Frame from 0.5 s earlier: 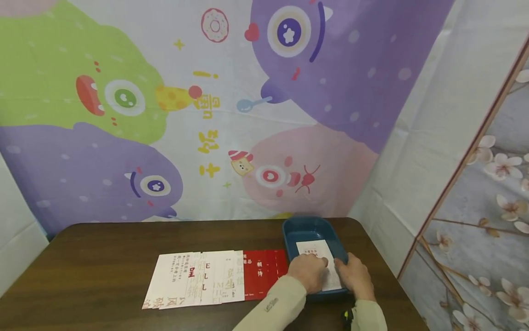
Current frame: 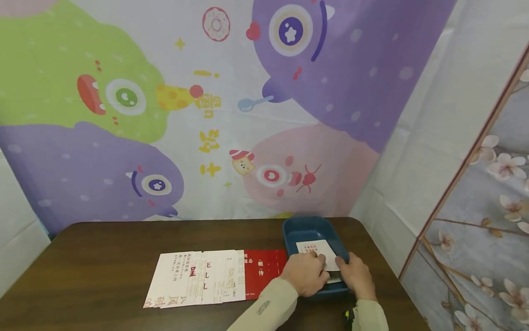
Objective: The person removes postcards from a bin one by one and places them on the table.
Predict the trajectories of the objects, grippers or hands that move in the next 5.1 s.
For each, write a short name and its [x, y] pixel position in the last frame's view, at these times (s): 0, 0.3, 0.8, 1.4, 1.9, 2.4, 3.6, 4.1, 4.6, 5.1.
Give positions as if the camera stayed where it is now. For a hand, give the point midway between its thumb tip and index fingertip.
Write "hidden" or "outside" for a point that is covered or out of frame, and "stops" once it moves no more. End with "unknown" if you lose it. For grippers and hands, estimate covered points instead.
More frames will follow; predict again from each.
white postcard with small red heading and faint sketch: [318, 257] [323, 248] [277, 242] [159, 267] [165, 274] [161, 276] [161, 279] stops
left hand: [319, 262] [314, 249] [253, 239] [147, 264] [153, 269] [151, 270] [154, 278] [209, 251] [319, 272] [316, 270]

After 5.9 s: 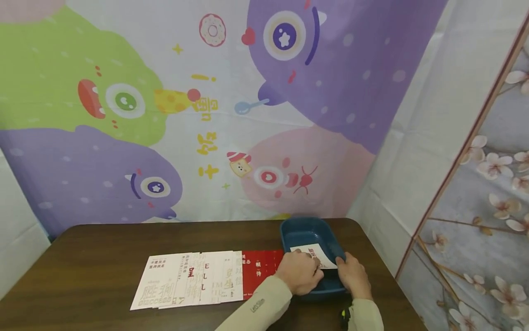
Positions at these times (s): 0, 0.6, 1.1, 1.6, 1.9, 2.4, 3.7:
white postcard with two columns of large red characters: [313, 258] [317, 247] [237, 236] [148, 274] [148, 277] stops
left hand: [314, 263] [307, 246] [220, 233] [137, 270] [137, 273] stops

